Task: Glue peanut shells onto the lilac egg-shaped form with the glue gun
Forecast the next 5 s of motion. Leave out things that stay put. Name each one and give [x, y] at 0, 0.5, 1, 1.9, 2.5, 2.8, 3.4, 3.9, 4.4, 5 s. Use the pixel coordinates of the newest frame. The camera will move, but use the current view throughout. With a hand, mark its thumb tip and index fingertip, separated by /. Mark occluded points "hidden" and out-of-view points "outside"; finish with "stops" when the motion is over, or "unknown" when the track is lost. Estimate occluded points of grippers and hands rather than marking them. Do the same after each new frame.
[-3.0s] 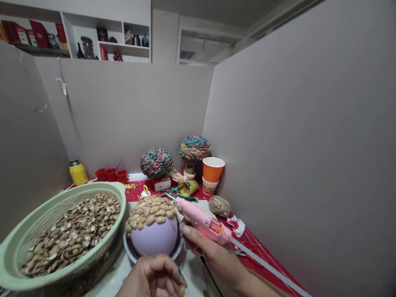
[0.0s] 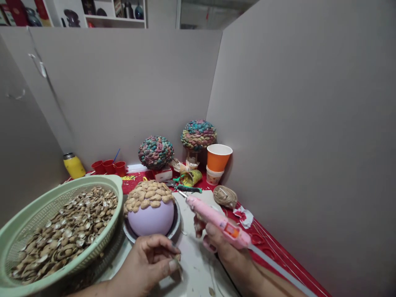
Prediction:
pink hot glue gun: [218, 222] [204, 212] [196, 231] [206, 232] [205, 245] [202, 245] stops
peanut shell: [176, 259] [163, 228] [170, 240] [162, 228] [157, 224] stops
left hand: [180, 268]/[178, 258] [163, 227]/[161, 223] [169, 238]/[168, 234] [162, 227]/[157, 220] [157, 221]/[153, 208] stops
right hand: [204, 220]/[199, 225] [197, 222]/[195, 231] [175, 239]/[182, 241] [185, 237]/[198, 242] [188, 250]/[197, 249] [188, 251]/[194, 249] [187, 251]/[199, 249] [188, 250]/[202, 250] [188, 246]/[203, 249] [189, 243]/[200, 246]

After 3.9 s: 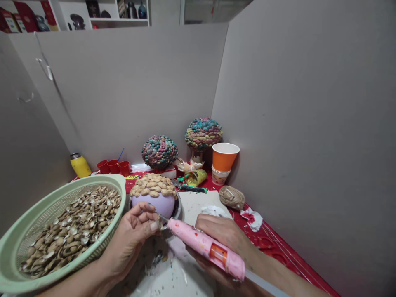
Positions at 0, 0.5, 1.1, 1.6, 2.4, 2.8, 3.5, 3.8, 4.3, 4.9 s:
peanut shell: [161, 223] [161, 223] [161, 223] [160, 222] [158, 219] [157, 217] [156, 216] [155, 214] [158, 218] [159, 222]
left hand: [159, 223]/[153, 211] [160, 223]/[153, 211] [159, 223]/[154, 210] [158, 222]/[153, 210] [156, 217]/[150, 206] [155, 217]/[149, 206] [154, 215]/[149, 204] [154, 214]/[148, 203] [156, 218]/[153, 206] [157, 221]/[153, 207]

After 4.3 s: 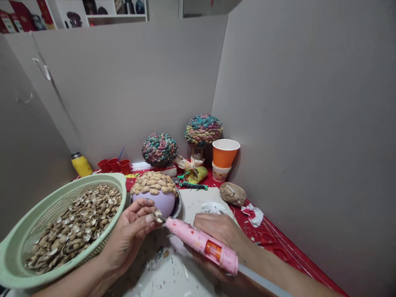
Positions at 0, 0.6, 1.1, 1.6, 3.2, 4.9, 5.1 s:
pink hot glue gun: [202, 244] [203, 242] [205, 241] [204, 242] [202, 244] [200, 243] [203, 234]
peanut shell: [158, 215] [159, 219] [158, 219] [161, 223] [158, 216] [155, 214] [155, 214]
right hand: [189, 245]/[200, 248] [189, 246]/[200, 250] [190, 244]/[201, 250] [190, 244]/[198, 246] [190, 249]/[200, 248] [190, 248]/[201, 247] [193, 237]/[202, 240]

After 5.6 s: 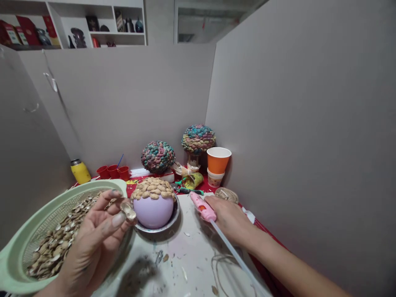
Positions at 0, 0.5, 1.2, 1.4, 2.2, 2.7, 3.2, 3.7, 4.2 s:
pink hot glue gun: [202, 207] [205, 224] [212, 232] stops
peanut shell: [128, 210] [111, 209] [127, 212] [130, 209] hidden hidden hidden hidden hidden
left hand: [127, 211]/[121, 192] [108, 212]/[103, 192] [125, 212]/[118, 201] [134, 210]/[125, 203] [150, 200]/[155, 192] [152, 197]/[156, 192] [153, 196]/[155, 192] [153, 196]/[156, 192] [147, 204]/[147, 190]
right hand: [207, 214]/[209, 214] [211, 226]/[209, 216] [158, 205]/[149, 179] [157, 201]/[150, 179] [159, 195]/[152, 178] stops

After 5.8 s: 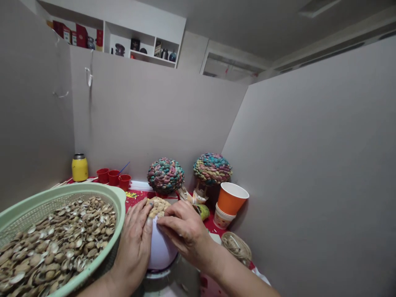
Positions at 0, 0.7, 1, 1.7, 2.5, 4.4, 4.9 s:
pink hot glue gun: [210, 287] [210, 287] [210, 287] [210, 287] [210, 287] [259, 256] [249, 279]
lilac egg-shaped form partly covered in shells: [160, 236] [162, 236] [162, 236] [162, 235] [163, 235] [159, 241] [160, 251]
crumpled white tissue: hidden hidden hidden hidden hidden [242, 257] outside
left hand: [148, 220]/[152, 204] [150, 220]/[152, 205] [152, 221]/[152, 205] [158, 220]/[153, 204] [147, 218]/[147, 200] [152, 272]/[154, 236] outside/[205, 272]
right hand: [163, 224]/[156, 225] [177, 218]/[172, 207] [170, 221]/[172, 195] [173, 213]/[166, 198] [183, 212]/[178, 195] [244, 260]/[240, 268] [232, 293]/outside

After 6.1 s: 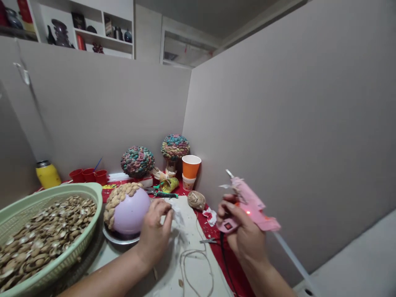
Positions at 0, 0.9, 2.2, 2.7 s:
pink hot glue gun: [250, 206] [190, 186] [173, 201] [173, 213]
left hand: [169, 210]/[173, 211] [153, 264]/[167, 248] [77, 260]/[83, 259] [103, 209]/[101, 210]
right hand: [223, 202]/[222, 199] [181, 188]/[181, 192] [166, 204]/[167, 212] [162, 223]/[163, 235]

